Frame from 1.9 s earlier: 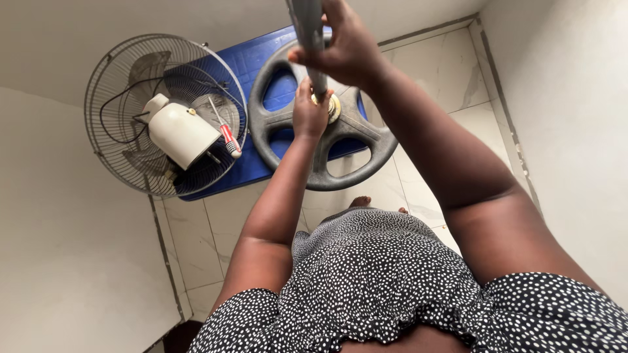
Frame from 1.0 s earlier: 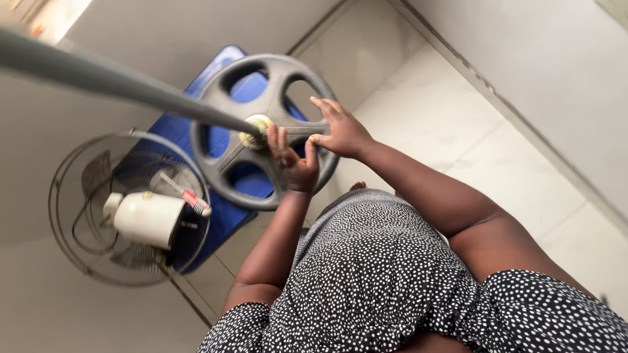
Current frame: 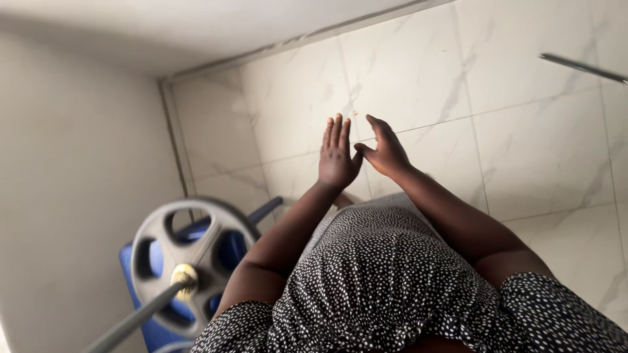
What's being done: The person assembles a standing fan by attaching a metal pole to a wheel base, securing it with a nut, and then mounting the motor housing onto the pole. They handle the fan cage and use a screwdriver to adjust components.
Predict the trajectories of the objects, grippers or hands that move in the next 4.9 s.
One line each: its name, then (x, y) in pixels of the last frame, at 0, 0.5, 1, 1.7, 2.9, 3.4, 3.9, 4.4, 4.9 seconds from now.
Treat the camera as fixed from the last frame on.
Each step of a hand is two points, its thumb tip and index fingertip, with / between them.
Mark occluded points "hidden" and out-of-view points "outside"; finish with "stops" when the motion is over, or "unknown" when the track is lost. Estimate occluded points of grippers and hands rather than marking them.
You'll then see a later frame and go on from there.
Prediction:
short chrome metal tube: (585, 68) (585, 68) (585, 68) (585, 68) outside outside outside (141, 111) (88, 232)
left hand: (359, 150)/(345, 119) (420, 67)/(418, 28) (449, 22)/outside (449, 23)/outside (438, 16)/outside outside outside (217, 106)/(208, 106) (183, 218)/(173, 209)
right hand: (356, 147)/(369, 116) (416, 57)/(442, 30) (460, 40)/(489, 29) (464, 31)/(476, 44) (453, 9)/(456, 7) (414, 25)/(419, 16) (345, 52)/(338, 37) (255, 92)/(256, 105) (185, 149)/(182, 160)

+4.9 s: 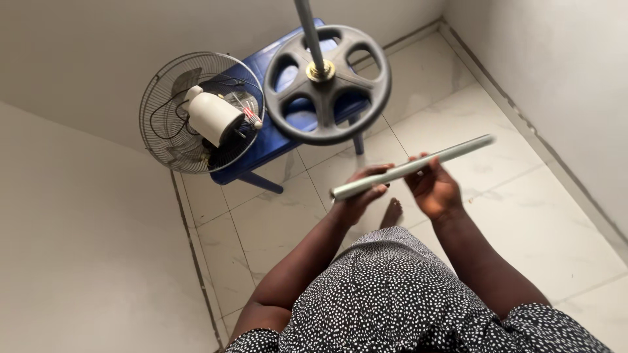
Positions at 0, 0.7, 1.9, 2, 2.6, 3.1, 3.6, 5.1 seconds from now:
wheel-shaped fan base with grey pole: (321, 72) (321, 72) (331, 42) (330, 41) (355, 13) (432, 9) (497, 4) (457, 10)
short chrome metal tube: (412, 167) (418, 20) outside (372, 2) (450, 29) outside (584, 51) outside
left hand: (385, 187)/(386, 170) (363, 70)/(360, 54) (330, 38)/(325, 30) (330, 36)/(325, 27) (348, 4)/outside outside outside (465, 2)/(472, 15)
right hand: (437, 156)/(424, 154) (448, 55)/(436, 53) (374, 78)/(382, 63) (371, 83)/(380, 66) (415, 93)/(423, 94) (518, 102)/(509, 96) (525, 97)/(537, 99) outside

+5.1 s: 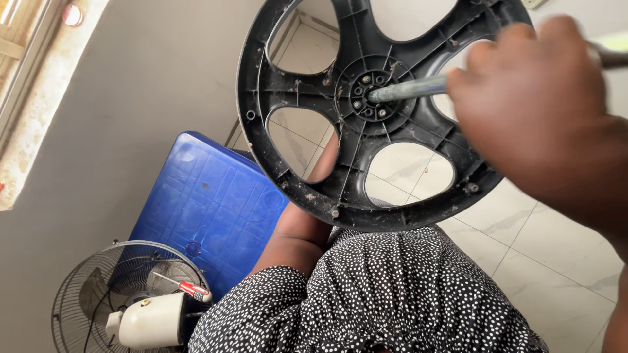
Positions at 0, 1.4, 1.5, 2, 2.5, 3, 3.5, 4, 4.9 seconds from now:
wheel-shaped fan base with grey pole: (371, 95) (387, 97) (389, 98) (389, 98) (391, 101) (400, 80) (410, 39) (443, 46) (355, 53)
short chrome metal tube: (442, 85) (393, 93) (395, 92) (407, 80) hidden hidden hidden hidden hidden
left hand: (379, 94)/(393, 100) (383, 109)/(396, 119) (382, 109)/(396, 119) (381, 106)/(396, 115) (381, 106)/(396, 115) (385, 85)/(402, 92) (398, 61)/(417, 69) (410, 65)/(429, 75) (405, 98)/(389, 88)
right hand: (485, 95)/(490, 91) (405, 89)/(400, 80) (404, 95)/(410, 79) (404, 83)/(415, 58) (399, 122)/(404, 89) (392, 209)/(390, 141) (512, 185)/(526, 171) (407, 143)/(425, 124) (425, 176)/(429, 167)

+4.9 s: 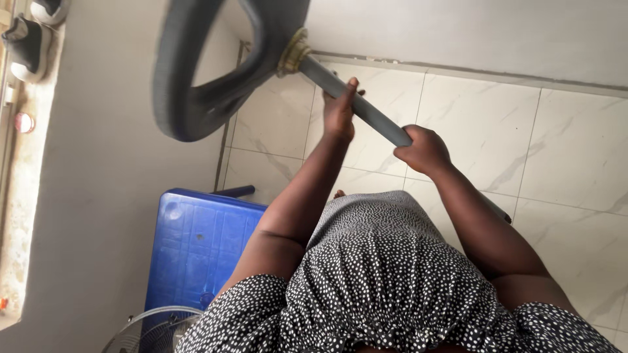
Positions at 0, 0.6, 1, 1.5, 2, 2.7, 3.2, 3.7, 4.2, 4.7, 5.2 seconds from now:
wheel-shaped fan base with grey pole: (291, 54) (281, 72) (297, 93) (334, 62) (343, 60) (303, 57) (254, 31) (306, 79) (390, 125) (365, 135) (339, 125)
left hand: (354, 82)/(338, 76) (336, 71)/(337, 76) (331, 82)/(332, 87) (350, 69)/(352, 73) (354, 71)/(356, 72) (340, 63)/(337, 67) (328, 53)/(299, 53) (334, 74)/(334, 76) (384, 101)/(387, 89) (397, 124)/(387, 101) (390, 132)/(390, 119)
right hand: (398, 151)/(401, 140) (398, 105)/(398, 86) (403, 127)/(409, 83) (390, 122)/(408, 107) (381, 139)/(394, 107) (487, 139)/(514, 134) (495, 138)/(517, 119) (456, 124)/(490, 119) (395, 115)/(408, 104) (385, 131)/(393, 119) (380, 139)/(388, 131)

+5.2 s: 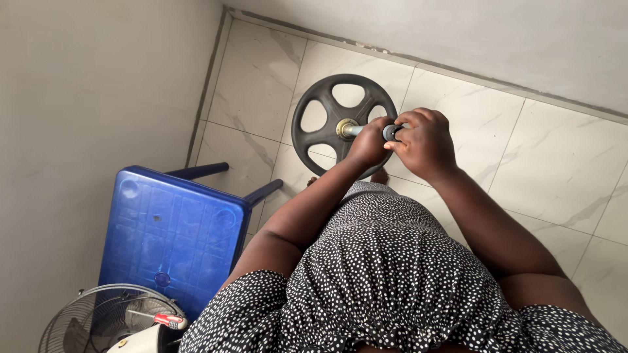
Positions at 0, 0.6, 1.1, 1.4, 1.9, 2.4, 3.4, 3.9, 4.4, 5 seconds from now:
wheel-shaped fan base with grey pole: (347, 128) (359, 121) (372, 114) (383, 90) (377, 81) (382, 83) (431, 89) stops
short chrome metal tube: hidden hidden (406, 107) (401, 99) (400, 95) (405, 92) (446, 55) (439, 55) (448, 52) (462, 47)
left hand: (394, 140)/(395, 127) (403, 136)/(405, 124) (401, 122)/(400, 107) (399, 116)/(400, 100) (401, 113)/(400, 101) (401, 108)/(402, 94) (436, 78)/(432, 55) (440, 71)/(433, 44) (443, 72)/(440, 50) (446, 71)/(441, 48)
right hand: (387, 147)/(396, 140) (396, 139)/(412, 134) (399, 118)/(415, 114) (394, 111)/(408, 108) (392, 102)/(403, 102) (396, 99)/(410, 100) (431, 59)/(454, 54) (436, 73)/(454, 39) (446, 59)/(459, 42) (441, 51)/(466, 37)

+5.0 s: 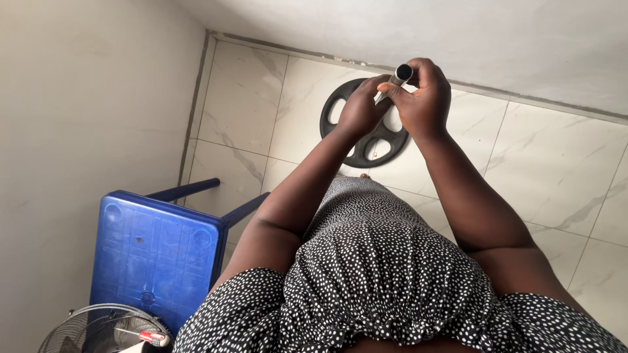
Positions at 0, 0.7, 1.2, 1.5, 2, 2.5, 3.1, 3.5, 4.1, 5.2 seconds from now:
short chrome metal tube: (396, 82) (395, 83) (393, 86) (395, 80) (388, 70) (386, 62) (386, 72) (384, 89) stops
left hand: (393, 100)/(389, 77) (391, 99)/(386, 76) (394, 95)/(393, 73) (397, 90)/(394, 66) (388, 82)/(387, 56) (388, 74)/(385, 49) (387, 82)/(389, 54) (380, 69)/(380, 62) (386, 96)/(384, 72) (391, 97)/(384, 71)
right hand: (377, 87)/(400, 73) (379, 94)/(395, 75) (382, 86)/(397, 70) (383, 79)/(400, 60) (382, 83)/(397, 47) (382, 81)/(395, 54) (383, 83)/(396, 53) (391, 73)/(393, 71) (394, 72)/(396, 71) (394, 82)/(398, 73)

